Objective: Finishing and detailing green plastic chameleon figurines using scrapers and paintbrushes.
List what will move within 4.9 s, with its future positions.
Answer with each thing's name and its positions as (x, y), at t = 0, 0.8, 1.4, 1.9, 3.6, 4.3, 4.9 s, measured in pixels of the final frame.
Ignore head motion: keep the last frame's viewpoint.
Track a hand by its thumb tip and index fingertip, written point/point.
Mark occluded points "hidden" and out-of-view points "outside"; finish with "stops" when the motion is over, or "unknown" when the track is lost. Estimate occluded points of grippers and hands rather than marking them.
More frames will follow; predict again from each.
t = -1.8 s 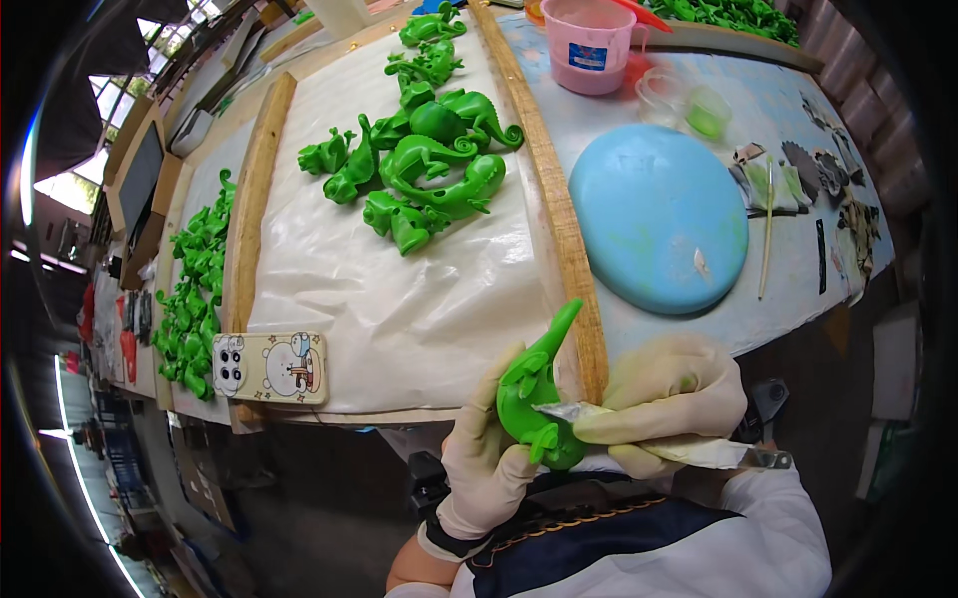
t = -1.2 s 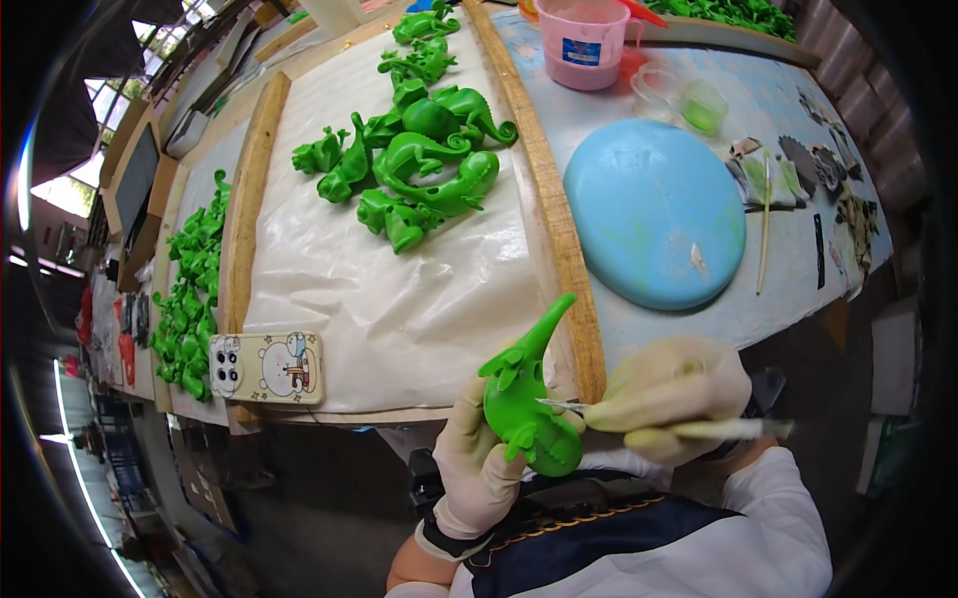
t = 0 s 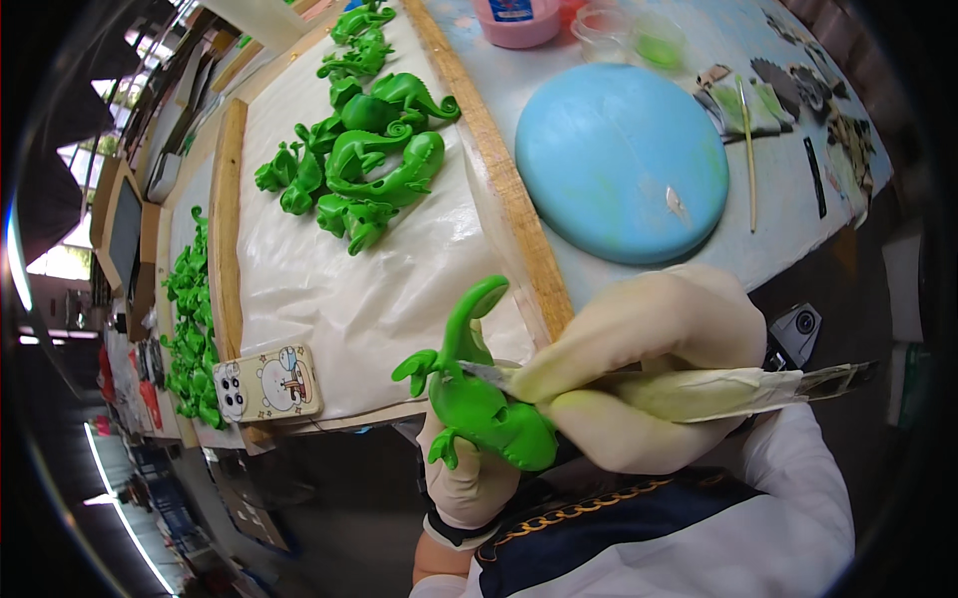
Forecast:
green plastic chameleon figurine: (473, 401) (412, 359) (443, 391) (456, 387) (464, 402) stops
tape-wrapped scraper knife: (674, 392) (663, 396) (659, 434) (604, 448) (618, 419) (615, 382) (628, 429)
left hand: (457, 450)/(491, 366) (604, 421)/(569, 348) (486, 442)/(456, 341) (463, 447)/(437, 350) (440, 446)/(434, 353) (446, 455)/(444, 348) (439, 454)/(433, 338)
right hand: (566, 381)/(553, 358) (480, 421)/(490, 406) (533, 419)/(534, 406) (561, 427)/(530, 428) (550, 409)/(509, 394) (554, 387)/(518, 360) (532, 423)/(545, 442)

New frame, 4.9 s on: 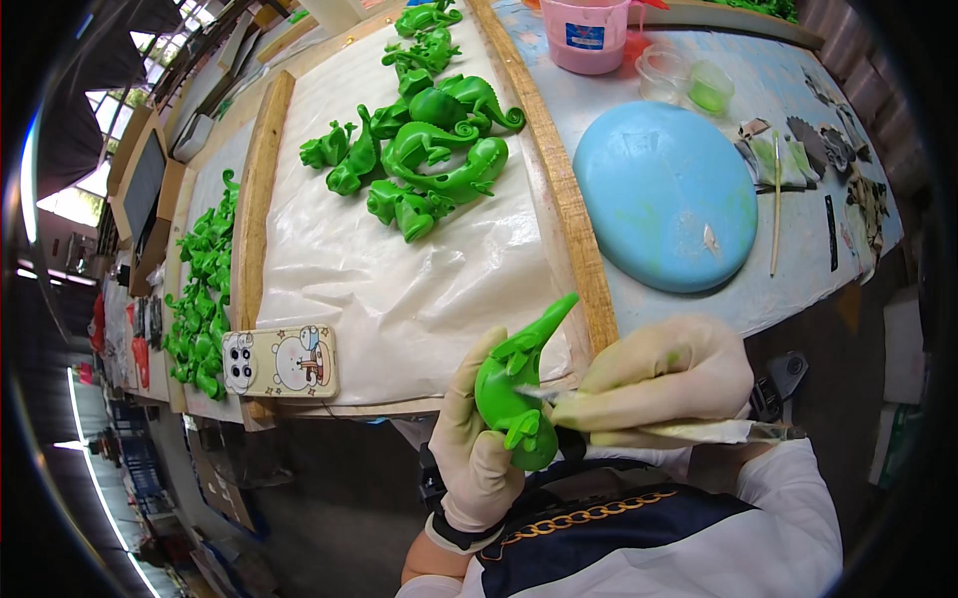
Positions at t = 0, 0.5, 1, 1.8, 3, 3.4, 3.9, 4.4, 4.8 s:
tape-wrapped scraper knife: (666, 429) (667, 426) (639, 425) (636, 423) (678, 405) (682, 387) (664, 396) (670, 404) (628, 441)
left hand: (490, 444)/(476, 336) (497, 447)/(491, 339) (486, 448)/(489, 340) (488, 444)/(478, 341) (502, 449)/(477, 342) (505, 447)/(466, 342) (493, 445)/(477, 344) (461, 421)/(520, 350) (451, 403)/(512, 353)
right hand: (582, 419)/(587, 439) (593, 420)/(579, 418) (576, 420)/(577, 433) (568, 423)/(557, 429) (595, 432)/(582, 407) (600, 424)/(582, 389) (590, 413)/(574, 387) (602, 442)/(584, 403) (573, 428)/(571, 428)

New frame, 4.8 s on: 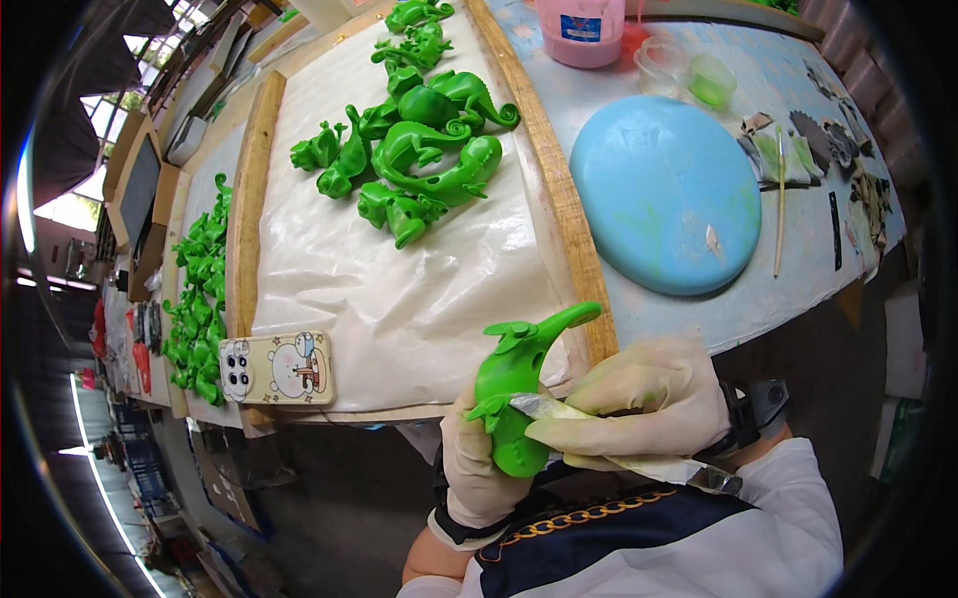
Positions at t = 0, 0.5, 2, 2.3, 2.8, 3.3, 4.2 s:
green plastic chameleon figurine: (510, 389) (498, 384) (548, 372) (552, 375) (550, 377) (545, 376) (533, 376)
tape-wrapped scraper knife: (629, 453) (672, 427) (684, 440) (672, 447) (668, 446) (679, 438) (695, 436)
left hand: (448, 413)/(510, 359) (442, 413)/(498, 349) (511, 408)/(537, 337) (515, 409)/(541, 337) (513, 408)/(543, 341) (516, 408)/(536, 341) (498, 414)/(522, 341)
right hand: (572, 440)/(570, 439) (592, 419)/(580, 420) (633, 448)/(623, 430) (614, 448)/(608, 439) (621, 442)/(609, 435) (626, 447)/(612, 432) (638, 447)/(631, 438)

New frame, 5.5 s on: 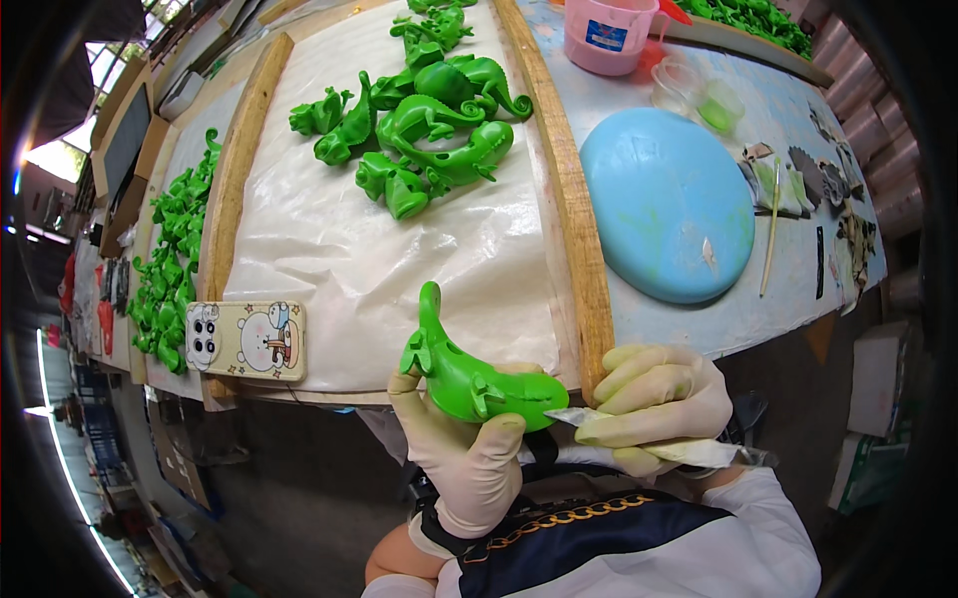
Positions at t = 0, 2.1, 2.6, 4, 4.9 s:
green plastic chameleon figurine: (470, 383) (477, 372) (491, 365) (552, 399) (538, 381)
tape-wrapped scraper knife: (662, 446) (760, 323) (772, 307) (684, 434) (731, 398)
left hand: (514, 422)/(427, 345) (526, 432)/(424, 341) (524, 419)/(447, 328) (549, 460)/(536, 355) (561, 431)/(497, 336)
right hand: (601, 449)/(596, 434) (758, 320)/(739, 292) (748, 279)/(749, 260) (627, 459)/(616, 412) (658, 437)/(657, 383)

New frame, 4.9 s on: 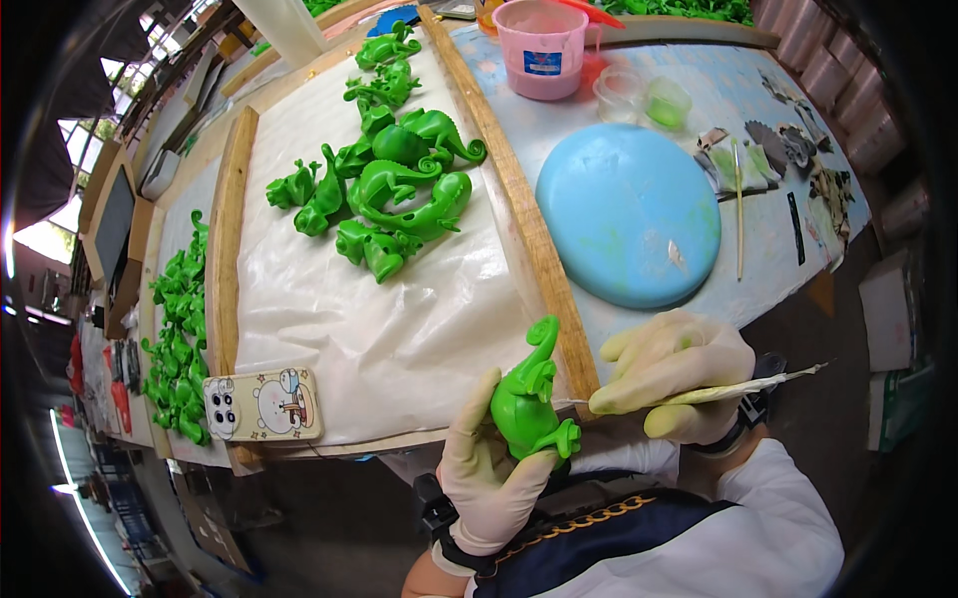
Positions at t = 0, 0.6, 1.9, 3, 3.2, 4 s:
green plastic chameleon figurine: (527, 407) (526, 411) (527, 409) (521, 401) (523, 407) (450, 391)
tape-wrapped scraper knife: (696, 396) (708, 401) (692, 393) (718, 411) (732, 406) (725, 364)
left hand: (555, 447)/(484, 373) (552, 452)/(481, 376) (537, 461)/(490, 369) (541, 436)/(475, 383) (534, 440)/(481, 399) (409, 427)/(476, 372)
right hand: (633, 442)/(619, 396) (659, 460)/(633, 402) (651, 429)/(625, 380) (640, 439)/(634, 418) (668, 441)/(657, 415) (726, 377)/(693, 361)

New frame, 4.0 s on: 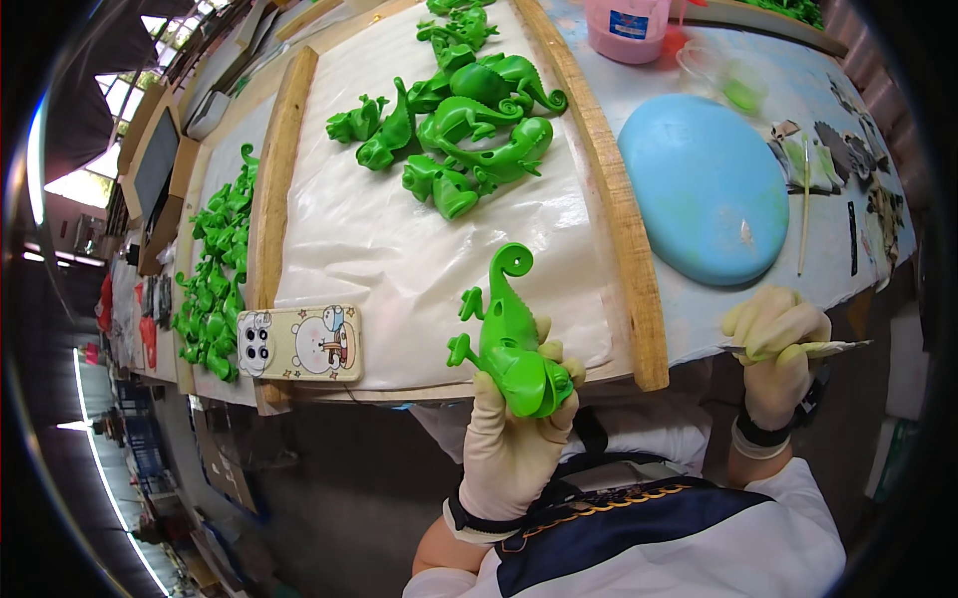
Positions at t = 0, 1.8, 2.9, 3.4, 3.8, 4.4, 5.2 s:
green plastic chameleon figurine: (512, 342) (513, 369) (526, 355) (514, 357) (505, 364) (496, 366) (496, 364)
tape-wrapped scraper knife: (793, 350) (732, 400) (712, 421) (708, 439) (658, 451) (661, 454) (717, 414)
left hand: (465, 376)/(539, 325) (493, 419)/(507, 340) (489, 389)/(536, 334) (499, 388)/(518, 334) (485, 396)/(513, 339) (482, 403)/(504, 342) (476, 404)/(497, 337)
right hand: (795, 362)/(762, 342) (673, 414)/(660, 396) (655, 438)/(640, 412) (653, 457)/(643, 430) (618, 435)/(606, 429) (613, 445)/(598, 433) (659, 457)/(637, 426)

